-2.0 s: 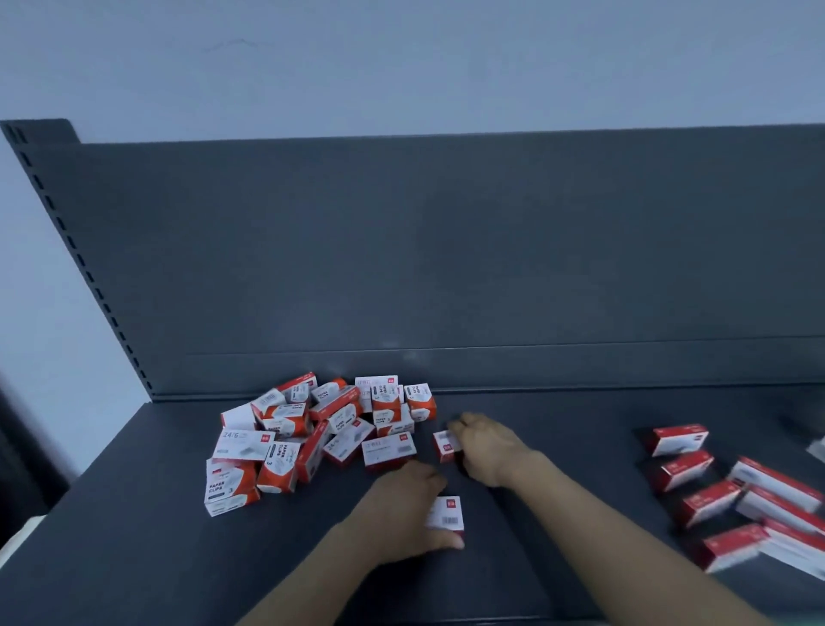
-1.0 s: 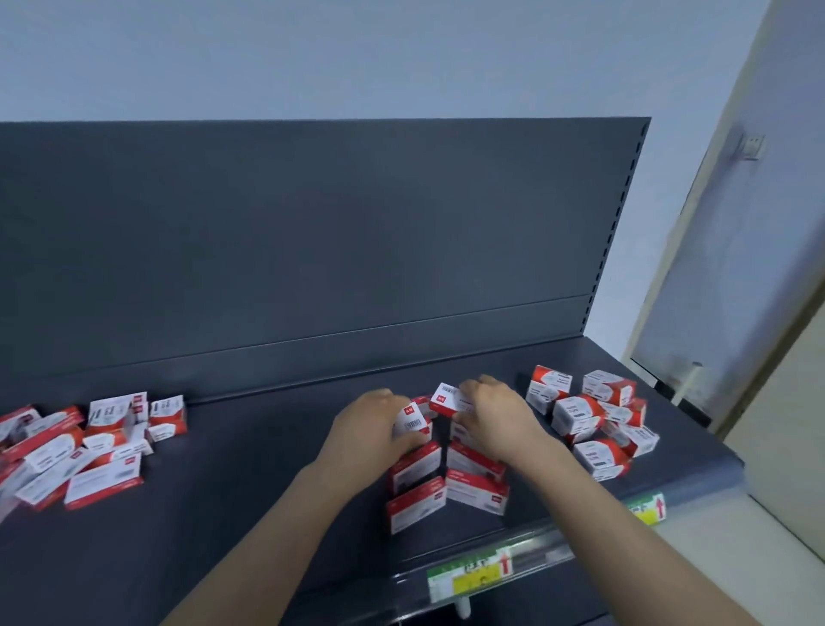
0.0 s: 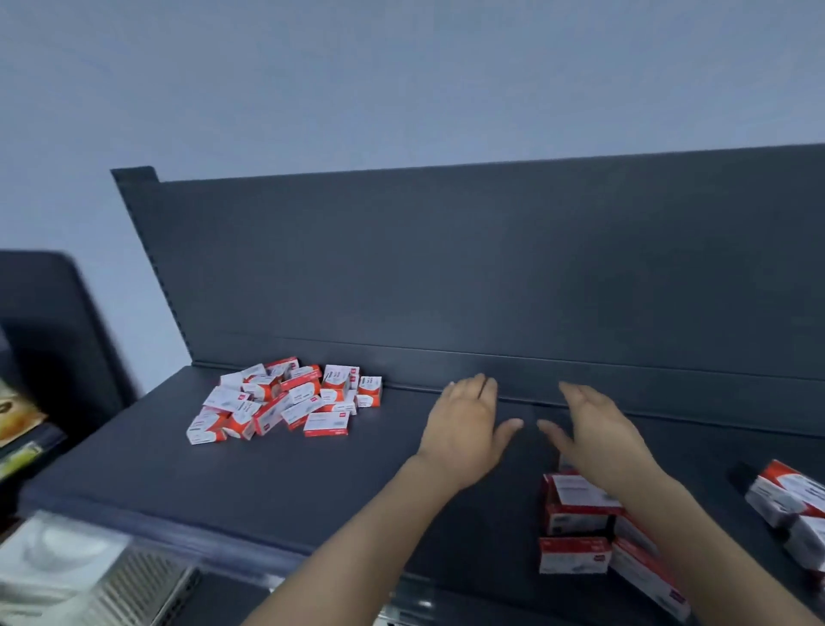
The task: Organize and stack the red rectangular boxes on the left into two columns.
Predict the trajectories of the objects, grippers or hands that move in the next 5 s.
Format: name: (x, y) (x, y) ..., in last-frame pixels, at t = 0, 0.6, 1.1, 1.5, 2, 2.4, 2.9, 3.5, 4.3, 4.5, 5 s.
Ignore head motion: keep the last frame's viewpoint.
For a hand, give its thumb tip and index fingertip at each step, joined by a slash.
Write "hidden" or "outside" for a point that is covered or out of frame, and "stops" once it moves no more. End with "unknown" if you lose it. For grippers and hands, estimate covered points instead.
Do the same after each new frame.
orange and white paper clip box: (206, 427) (206, 427) (215, 421) (214, 426) (272, 364) (475, 379) (802, 450) (746, 435) (720, 455) stops
orange and white paper clip box: (241, 419) (241, 419) (236, 416) (235, 417) (303, 363) (534, 393) outside (823, 447) outside stops
left hand: (519, 412)/(491, 371) (301, 386)/(284, 347) (225, 429)/(225, 405) (221, 435)/(230, 403) (279, 377)/(280, 345) (490, 394)/(485, 357) (824, 467)/(792, 415) (753, 446)/(728, 427) (747, 398)/(708, 387) (660, 362)/(630, 319) (362, 344)/(346, 308)
right hand: (538, 414)/(562, 373) (317, 391)/(338, 351) (222, 425)/(242, 394) (222, 426)/(242, 393) (288, 372)/(314, 339) (511, 400)/(544, 360) outside (805, 457)/outside (756, 395)/(776, 368) (683, 367)/(710, 324) (394, 348)/(416, 310)

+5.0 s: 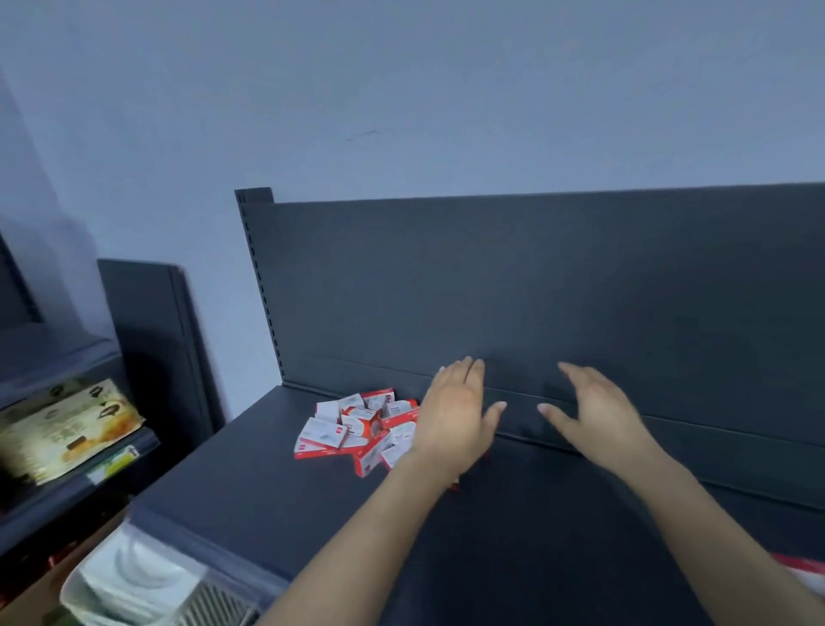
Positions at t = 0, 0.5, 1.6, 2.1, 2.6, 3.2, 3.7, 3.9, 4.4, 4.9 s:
flat red and white staple box: (322, 432) (332, 430) (462, 391) (739, 502) (727, 577) (723, 589) stops
flat red and white staple box: (371, 456) (369, 455) (504, 425) outside outside hidden hidden hidden hidden hidden
flat red and white staple box: (407, 455) (407, 455) (407, 455) (407, 455) (407, 455) (407, 455) (407, 455) (407, 455) (395, 458) (370, 477)
left hand: (504, 395)/(480, 349) (331, 436)/(336, 412) (464, 400)/(466, 377) (748, 522)/(726, 501) (753, 587)/(723, 584) (673, 468)/(637, 427) (414, 400)/(404, 362) (347, 392)/(339, 360) (333, 450)/(323, 427) (321, 459)/(313, 444)
right hand: (538, 402)/(559, 357) (375, 448)/(367, 428) (512, 421)/(516, 420) outside outside (708, 464)/(714, 433) (463, 399)/(473, 361) (410, 404)/(420, 383) (376, 466)/(412, 431) (374, 493)/(385, 462)

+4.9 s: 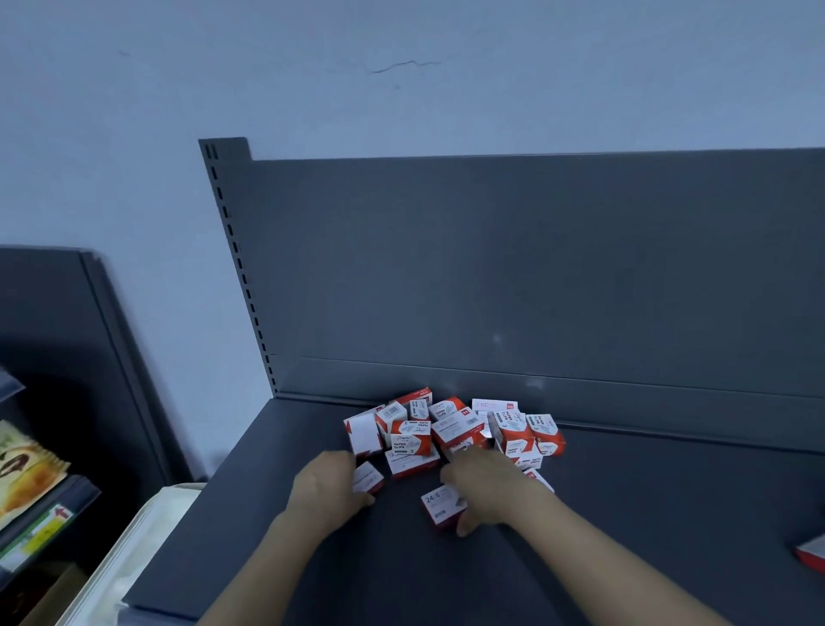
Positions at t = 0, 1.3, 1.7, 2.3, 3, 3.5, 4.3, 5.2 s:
flat red and white staple box: (366, 479) outside outside outside stops
flat red and white staple box: (443, 503) outside outside hidden hidden hidden outside outside
orange and white paper clip box: (411, 438) (411, 438) (411, 438) (411, 438) (420, 426) (423, 430) (773, 411) outside
orange and white paper clip box: (512, 432) (512, 432) (512, 432) (512, 432) (504, 421) (497, 425) outside outside
left hand: (371, 491)/(352, 472) outside outside (794, 409)/(730, 352) (437, 433)/(413, 387) (429, 438)/(427, 418) (792, 413)/(767, 383) outside
right hand: (454, 523)/(449, 479) outside outside (815, 418)/(811, 360) (491, 424)/(510, 406) (501, 428)/(507, 411) outside outside

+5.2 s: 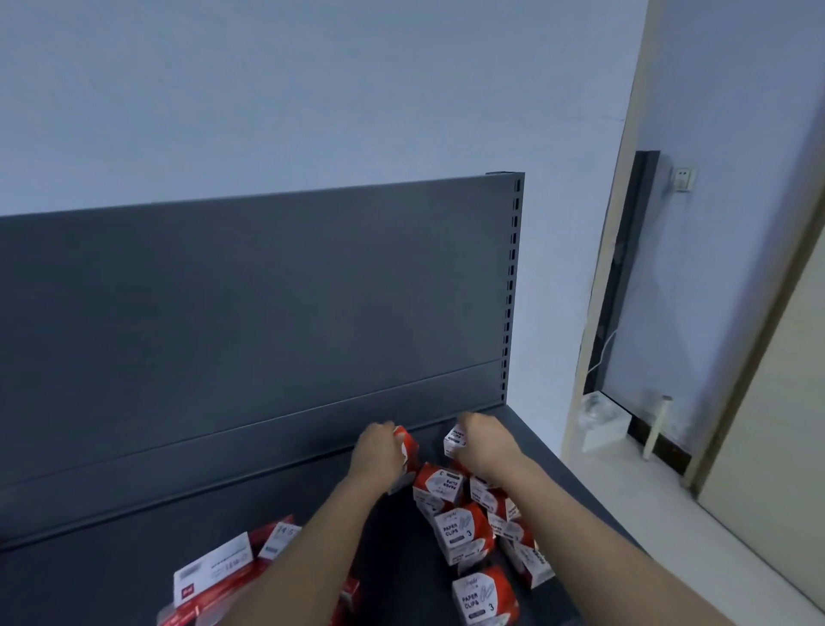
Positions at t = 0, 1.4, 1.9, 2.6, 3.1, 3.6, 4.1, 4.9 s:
orange and white paper clip box: (405, 449) hidden hidden (393, 464) stops
orange and white paper clip box: (456, 440) hidden hidden (453, 457) stops
flat red and white staple box: outside outside outside outside (158, 537) (237, 553) (212, 571) (212, 571)
flat red and white staple box: outside outside outside outside (236, 525) (279, 542) hidden hidden
left hand: (395, 431)/(390, 438) outside outside outside (175, 539)/(175, 520) (249, 568)/(239, 549) (53, 520)/(15, 465) outside
right hand: (463, 446)/(461, 435) outside outside outside (219, 546)/(249, 507) (255, 559)/(289, 526) (110, 491)/(157, 416) outside

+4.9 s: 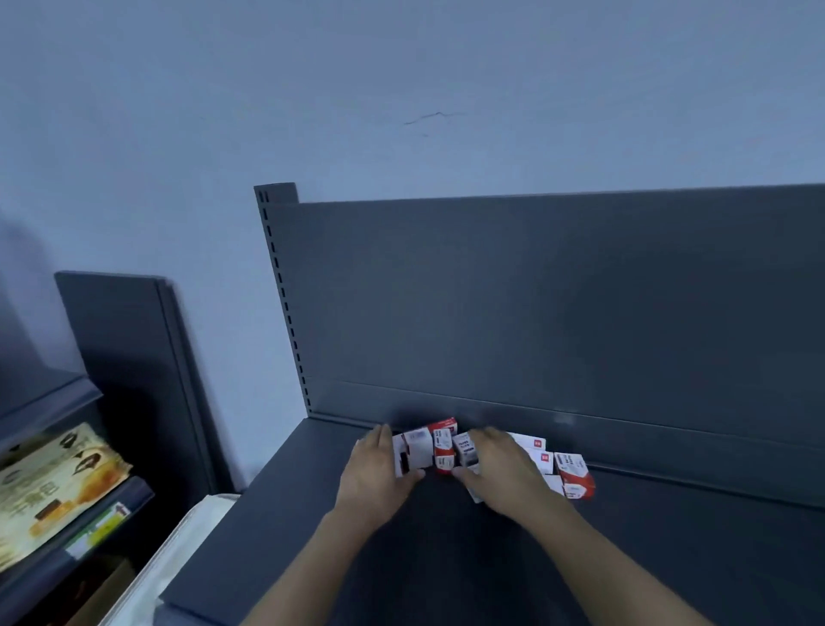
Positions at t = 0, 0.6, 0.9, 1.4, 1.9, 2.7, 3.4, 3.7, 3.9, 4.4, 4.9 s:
orange and white paper clip box: (400, 454) (391, 454) (386, 446) (605, 393) outside outside hidden hidden hidden hidden hidden
orange and white paper clip box: (443, 448) (439, 449) (440, 444) (678, 417) outside outside hidden hidden hidden hidden hidden
flat red and white staple box: hidden hidden hidden hidden hidden hidden (381, 453) (381, 453) (381, 453) (392, 446) (363, 431)
left hand: (421, 465)/(387, 422) (385, 466)/(375, 446) (396, 444)/(380, 450) (640, 405)/(613, 373) outside outside outside/(808, 397) (609, 445)/(558, 393) (470, 446)/(434, 410) (397, 460)/(379, 428) (358, 442)/(352, 437)
right hand: (454, 464)/(466, 447) (443, 457)/(450, 431) (448, 448)/(453, 431) (681, 419)/(701, 413) outside outside outside (642, 453)/(651, 406) (519, 461)/(537, 445) (479, 467)/(494, 447) (486, 459)/(490, 438)

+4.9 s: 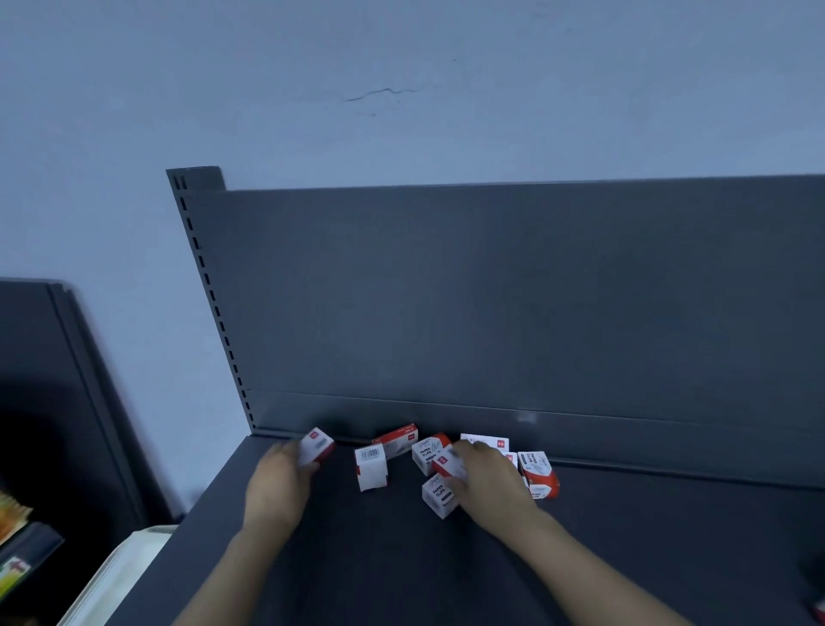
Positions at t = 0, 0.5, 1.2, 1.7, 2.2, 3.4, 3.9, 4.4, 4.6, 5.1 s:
flat red and white staple box: (313, 447) (535, 400) outside outside outside stops
flat red and white staple box: (450, 463) (622, 467) outside outside hidden hidden outside stops
orange and white paper clip box: (440, 494) (440, 494) (440, 494) (440, 494) (440, 494) (454, 491) (561, 425) outside outside outside
orange and white paper clip box: (509, 497) (509, 497) (509, 497) (509, 497) (509, 497) (493, 504) (617, 474) outside outside outside
left hand: (307, 460)/(301, 454) (535, 412)/(517, 385) outside outside outside/(784, 555) (468, 488)/(450, 444) (580, 433)/(561, 418) outside outside outside
right hand: (448, 467)/(451, 443) (627, 481)/(630, 453) outside outside outside (495, 512)/(501, 474) (618, 485)/(637, 461) outside outside outside

